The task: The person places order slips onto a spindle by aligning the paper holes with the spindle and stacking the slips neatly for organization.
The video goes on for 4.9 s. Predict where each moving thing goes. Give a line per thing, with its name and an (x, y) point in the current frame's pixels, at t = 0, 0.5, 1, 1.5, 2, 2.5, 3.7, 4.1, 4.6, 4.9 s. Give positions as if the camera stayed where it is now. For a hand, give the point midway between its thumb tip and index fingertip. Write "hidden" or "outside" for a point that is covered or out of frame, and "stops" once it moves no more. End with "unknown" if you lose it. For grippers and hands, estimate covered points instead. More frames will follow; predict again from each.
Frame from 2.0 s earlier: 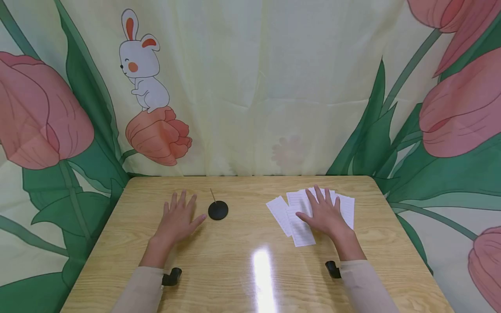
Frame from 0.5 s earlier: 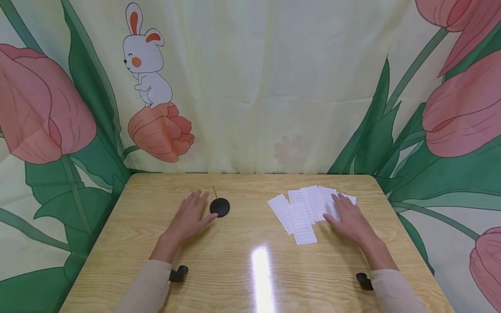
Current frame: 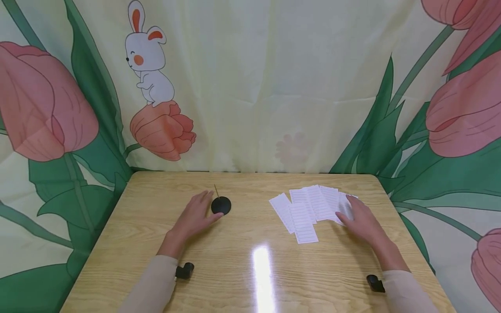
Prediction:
white lined order slip: (346, 208) (346, 208) (347, 210) (346, 211) (346, 210) (345, 207) (344, 202) (338, 198) (325, 189) (317, 188)
right hand: (345, 206) (357, 213) (358, 218) (358, 220) (358, 219) (357, 220) (358, 211) (352, 207) (340, 197) (332, 195)

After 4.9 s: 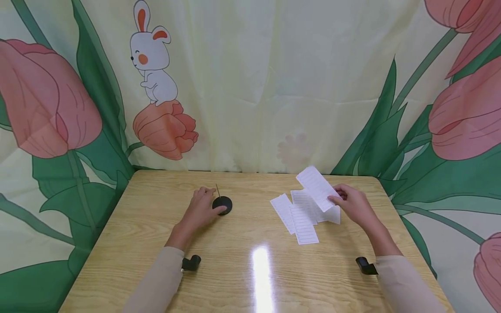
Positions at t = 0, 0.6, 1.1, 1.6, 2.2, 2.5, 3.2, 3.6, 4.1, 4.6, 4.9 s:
white lined order slip: (319, 189) (299, 186) (283, 185) (273, 188) (264, 187) (255, 184) (238, 179) stops
left hand: (222, 199) (220, 189) (232, 177) (250, 176) (245, 178) (236, 174) (217, 174) (217, 176) stops
right hand: (333, 196) (313, 192) (299, 191) (289, 194) (280, 192) (272, 188) (255, 179) (254, 178) (254, 179) stops

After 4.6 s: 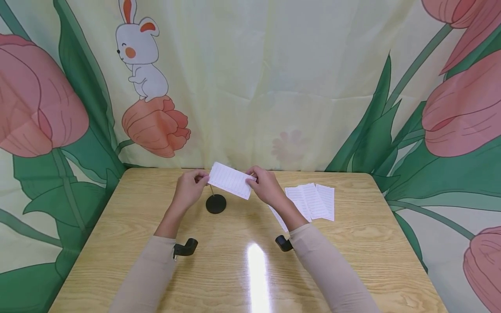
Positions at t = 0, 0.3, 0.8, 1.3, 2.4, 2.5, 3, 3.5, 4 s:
white lined order slip: (231, 181) (231, 181) (231, 182) (232, 183) (234, 200) (234, 202) (234, 208) stops
left hand: (210, 178) (211, 178) (211, 178) (211, 180) (214, 196) (214, 197) stops
right hand: (248, 179) (249, 180) (249, 180) (249, 181) (250, 201) (250, 203) (248, 210) (247, 214) (249, 215)

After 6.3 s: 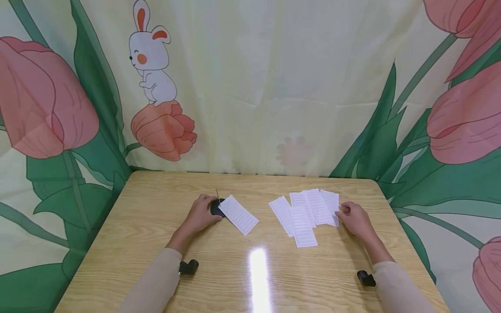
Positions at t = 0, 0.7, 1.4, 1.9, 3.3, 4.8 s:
white lined order slip: (330, 208) (331, 209) (332, 209) (335, 210) (344, 202) (318, 195)
left hand: (221, 208) (221, 208) (221, 208) (221, 208) (222, 207) (218, 192)
right hand: (343, 210) (343, 214) (344, 214) (349, 214) (357, 204) (331, 194)

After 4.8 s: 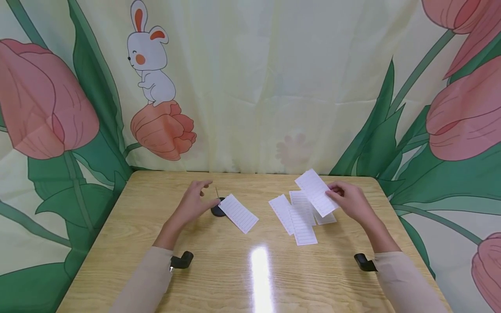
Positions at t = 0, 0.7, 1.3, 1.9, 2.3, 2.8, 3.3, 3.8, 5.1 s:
white lined order slip: (317, 193) (303, 193) (288, 195) (281, 198) (274, 199) (260, 196) (243, 190) (236, 190) (236, 193)
left hand: (218, 191) (233, 178) (257, 182) (261, 187) (255, 187) (242, 182) (226, 177) (219, 179) (217, 184)
right hand: (331, 192) (315, 191) (301, 193) (291, 196) (286, 197) (271, 194) (255, 188) (248, 188) (248, 190)

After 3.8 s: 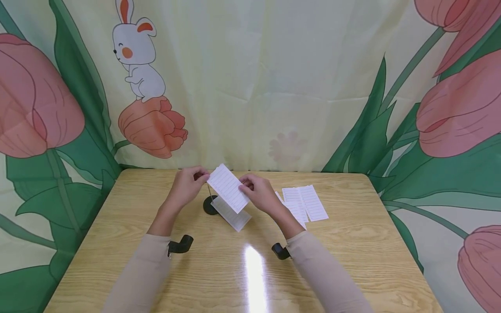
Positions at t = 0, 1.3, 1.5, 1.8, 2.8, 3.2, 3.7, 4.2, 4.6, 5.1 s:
white lined order slip: (229, 189) (228, 191) (228, 192) (227, 191) (228, 194) (230, 197) (230, 203) (231, 208) stops
left hand: (211, 177) (209, 182) (208, 182) (207, 182) (209, 185) (211, 189) (212, 194) (213, 198) stops
right hand: (241, 186) (240, 188) (240, 187) (239, 187) (239, 189) (241, 192) (243, 201) (243, 206) stops

